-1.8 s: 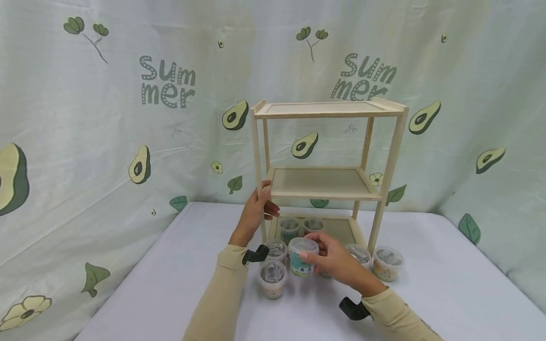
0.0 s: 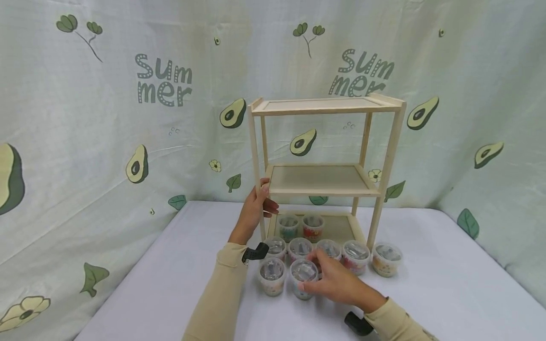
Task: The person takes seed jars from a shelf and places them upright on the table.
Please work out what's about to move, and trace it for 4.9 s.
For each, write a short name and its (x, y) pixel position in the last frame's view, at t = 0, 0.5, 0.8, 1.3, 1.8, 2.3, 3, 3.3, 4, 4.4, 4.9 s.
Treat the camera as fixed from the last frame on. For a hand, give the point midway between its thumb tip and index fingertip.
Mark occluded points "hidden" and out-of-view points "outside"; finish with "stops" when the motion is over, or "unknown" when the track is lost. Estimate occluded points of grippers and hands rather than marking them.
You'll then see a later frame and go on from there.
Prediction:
right hand: (305, 275) (304, 277) (306, 276) (307, 275) (315, 263) (325, 248) (333, 229) (333, 229) (332, 221) (328, 219) (317, 224)

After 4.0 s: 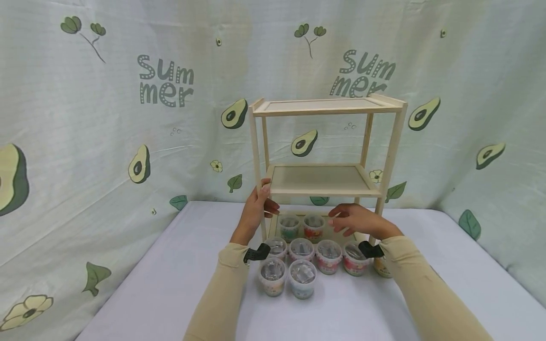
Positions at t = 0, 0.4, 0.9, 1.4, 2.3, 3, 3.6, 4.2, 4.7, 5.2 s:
clear seed jar with pink label: (313, 226) (313, 226) (313, 226) (314, 228) (319, 222) (327, 209) (327, 211) (332, 217) (334, 223) (333, 227)
right hand: (332, 221) (329, 219) (318, 224) (316, 227) (323, 220) (326, 207) (328, 202) (333, 209) (336, 220) (336, 226)

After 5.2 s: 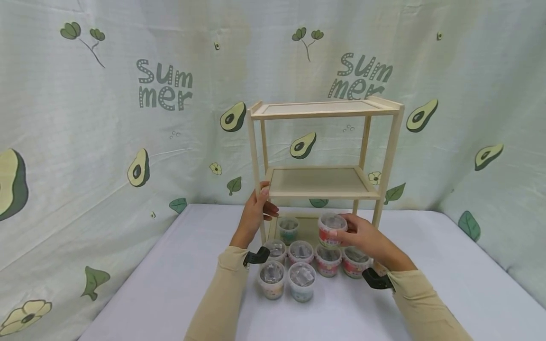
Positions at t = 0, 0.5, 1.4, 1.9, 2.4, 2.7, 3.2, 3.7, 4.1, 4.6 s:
clear seed jar with pink label: (332, 229) (334, 237) (340, 249) (341, 266) (340, 284) stops
right hand: (335, 228) (337, 234) (344, 244) (346, 264) (344, 283) (342, 285) (341, 286) (342, 287) (349, 279) (352, 263)

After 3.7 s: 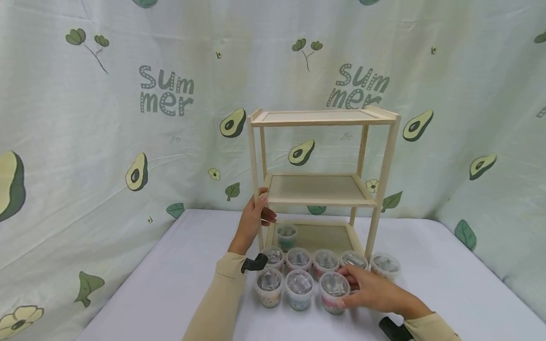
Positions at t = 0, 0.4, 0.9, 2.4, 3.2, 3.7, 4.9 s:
right hand: (340, 293) (346, 286) (349, 269) (316, 236) (307, 231) (299, 233) (287, 234)

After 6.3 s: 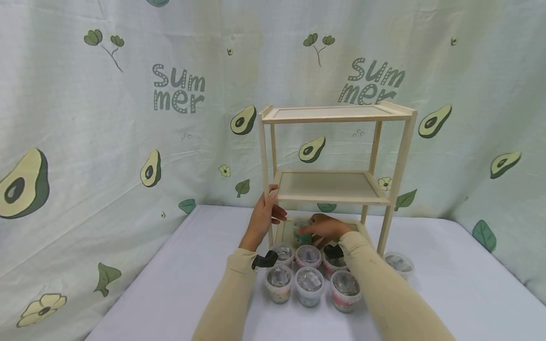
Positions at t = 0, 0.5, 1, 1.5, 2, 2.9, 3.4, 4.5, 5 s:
clear seed jar with green label: (303, 232) (306, 226) (310, 224) (319, 230) (332, 239) (359, 253) (373, 267) (381, 291) (378, 294)
right hand: (303, 231) (309, 223) (311, 215) (321, 223) (333, 234) (363, 248) (380, 262) (387, 286) (386, 290)

